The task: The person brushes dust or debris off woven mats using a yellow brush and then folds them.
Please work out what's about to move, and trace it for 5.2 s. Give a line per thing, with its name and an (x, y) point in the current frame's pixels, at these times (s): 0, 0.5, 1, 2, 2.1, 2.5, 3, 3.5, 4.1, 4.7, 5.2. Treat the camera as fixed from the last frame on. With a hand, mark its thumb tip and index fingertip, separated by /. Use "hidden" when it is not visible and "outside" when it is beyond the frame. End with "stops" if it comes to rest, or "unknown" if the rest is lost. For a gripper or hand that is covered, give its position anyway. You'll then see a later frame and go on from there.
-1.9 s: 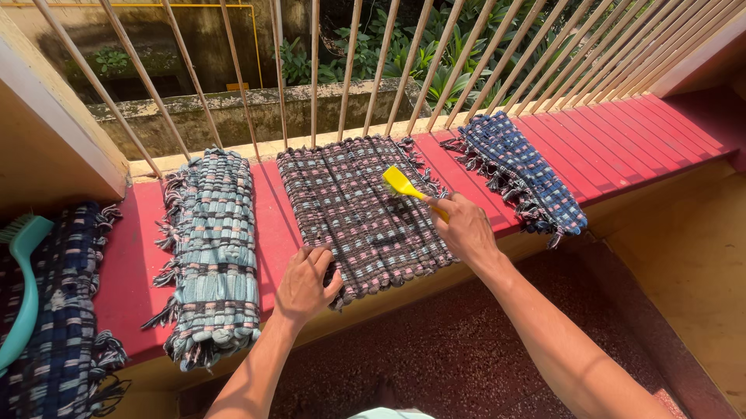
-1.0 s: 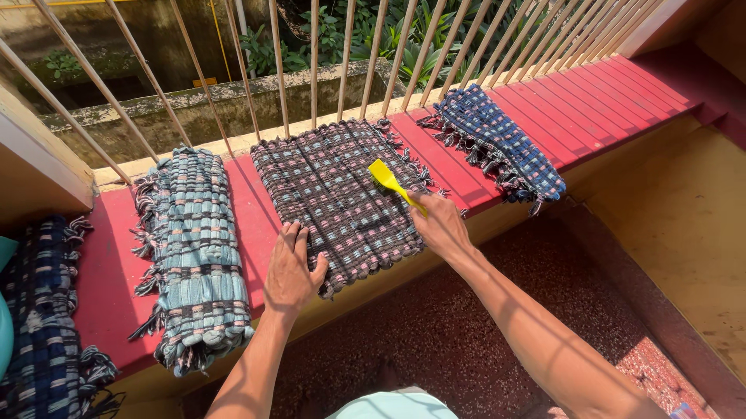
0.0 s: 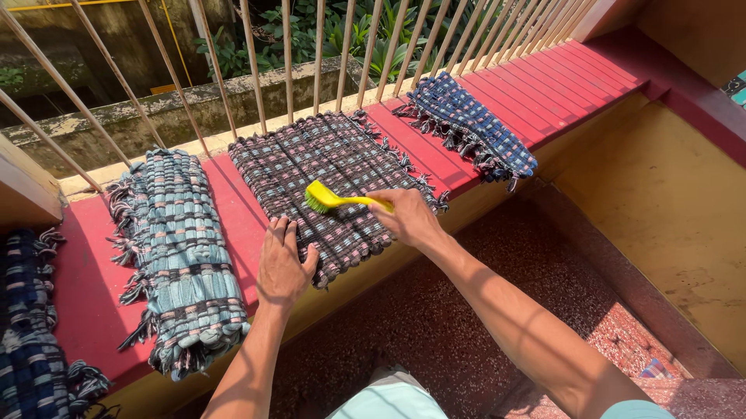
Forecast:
yellow scrub brush: (349, 200) (348, 182) (343, 190) (374, 208) (393, 198) (431, 214) (395, 250) (420, 227) (418, 222) (404, 219) (408, 208)
right hand: (373, 208)/(369, 195) (367, 192)/(366, 185) (370, 193)/(370, 184) (402, 208)/(403, 199) (414, 204)/(416, 194) (450, 228)/(454, 217) (421, 261)/(422, 248) (444, 240)/(447, 229) (443, 234)/(446, 223) (429, 233)/(433, 221) (425, 224)/(428, 209)

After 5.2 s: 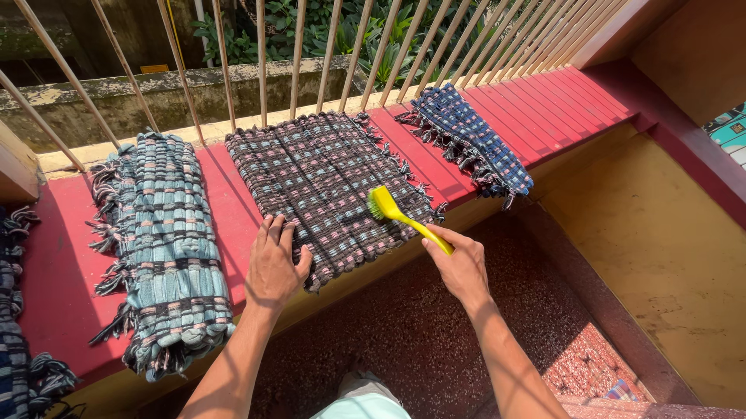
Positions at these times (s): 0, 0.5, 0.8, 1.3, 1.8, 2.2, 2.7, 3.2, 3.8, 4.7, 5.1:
yellow scrub brush: (409, 221) (365, 224) (340, 221) (350, 180) (394, 130) (371, 135) (333, 130) (310, 119) (336, 118) (335, 132) (367, 128)
left hand: (303, 247)/(286, 223) (304, 244)/(288, 220) (297, 238)/(278, 213) (294, 235)/(276, 208) (282, 232)/(259, 212) stops
right hand: (425, 239)/(429, 223) (396, 240)/(394, 221) (368, 239)/(360, 223) (385, 178)/(377, 171) (413, 142)/(409, 132) (389, 144)/(384, 134) (350, 138)/(343, 130) (329, 130)/(322, 118) (349, 126)/(344, 115) (362, 142)/(357, 133) (388, 135)/(386, 127)

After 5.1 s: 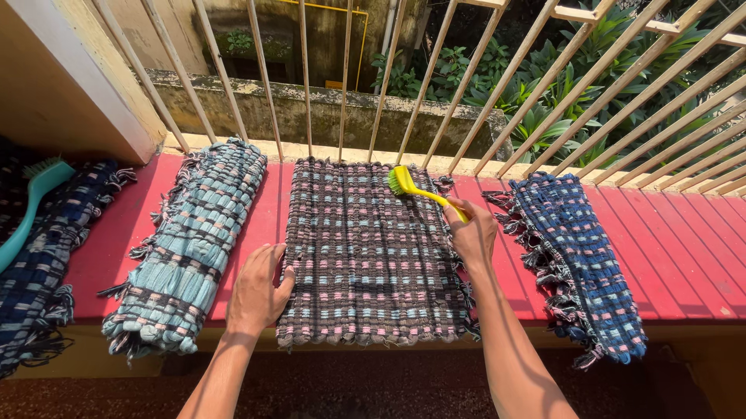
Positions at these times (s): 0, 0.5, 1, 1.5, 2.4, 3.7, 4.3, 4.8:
yellow scrub brush: (428, 194) (444, 194) (442, 211) (412, 218) (347, 177) (336, 323) (331, 381) (367, 384)
right hand: (448, 209)/(452, 200) (461, 212)/(465, 201) (461, 225)/(464, 215) (449, 224)/(449, 214) (366, 187)/(366, 177) (365, 356)/(363, 342) outside/(359, 402) outside/(380, 414)

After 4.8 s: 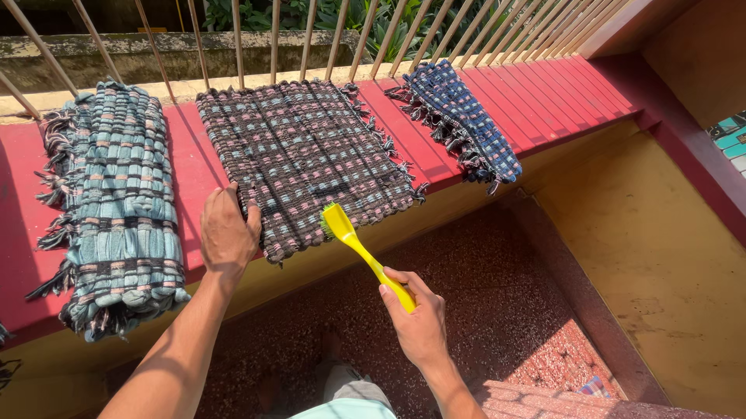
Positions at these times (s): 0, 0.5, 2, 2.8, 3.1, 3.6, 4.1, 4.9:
yellow scrub brush: (366, 255) (353, 261) (425, 215) (451, 208) (445, 220) (462, 223) (461, 222) (451, 170)
right hand: (382, 289)/(384, 272) (368, 298)/(373, 282) (446, 244)/(445, 232) (466, 228)/(469, 221) (459, 243)/(463, 236) (473, 249)/(475, 240) (468, 243)/(473, 235) (458, 194)/(461, 187)

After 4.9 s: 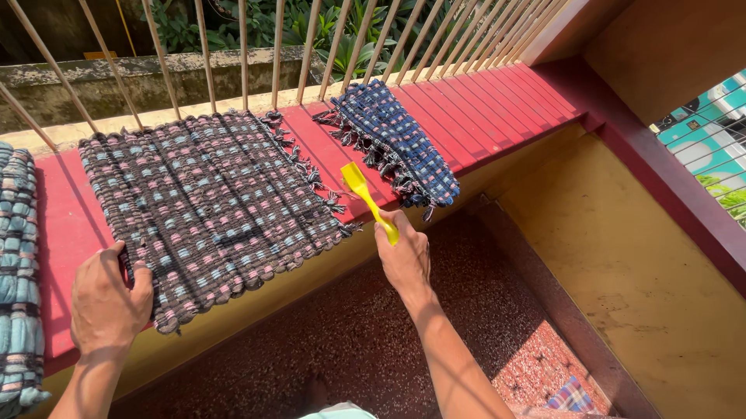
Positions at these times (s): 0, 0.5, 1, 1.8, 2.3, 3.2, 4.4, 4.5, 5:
yellow scrub brush: (369, 200) (363, 209) (339, 187) (354, 173) (348, 177) (337, 133) (320, 120) (307, 121) (275, 162)
left hand: (139, 265)/(120, 249) (143, 266)/(123, 252) (146, 264)/(124, 247) (146, 263)/(125, 245) (144, 263)/(123, 242) (162, 236)/(122, 233) (155, 239)/(128, 237) (153, 236)/(118, 226) (155, 241)/(135, 221)
right hand: (379, 226)/(383, 217) (376, 224)/(380, 218) (356, 206)/(359, 195) (361, 188)/(365, 180) (367, 188)/(369, 181) (352, 148)/(351, 141) (326, 130)/(333, 125) (321, 138)/(324, 131) (294, 182)/(295, 170)

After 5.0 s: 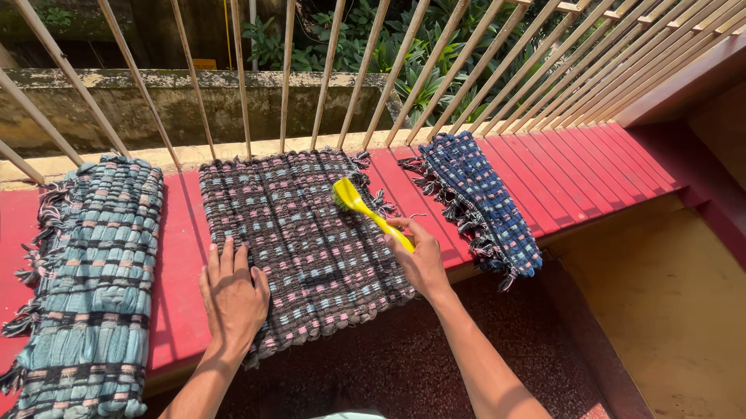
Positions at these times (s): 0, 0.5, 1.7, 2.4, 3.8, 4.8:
yellow scrub brush: (372, 214) (395, 258) (377, 356) (347, 364) (342, 373) (379, 352)
left hand: (254, 269)/(240, 247) (256, 272)/(243, 245) (258, 276)/(250, 248) (268, 292)/(256, 257) stops
right hand: (387, 237)/(388, 223) (416, 283)/(420, 270) (405, 406)/(405, 386) (373, 412)/(378, 399) outside/(369, 412) (393, 407)/(391, 396)

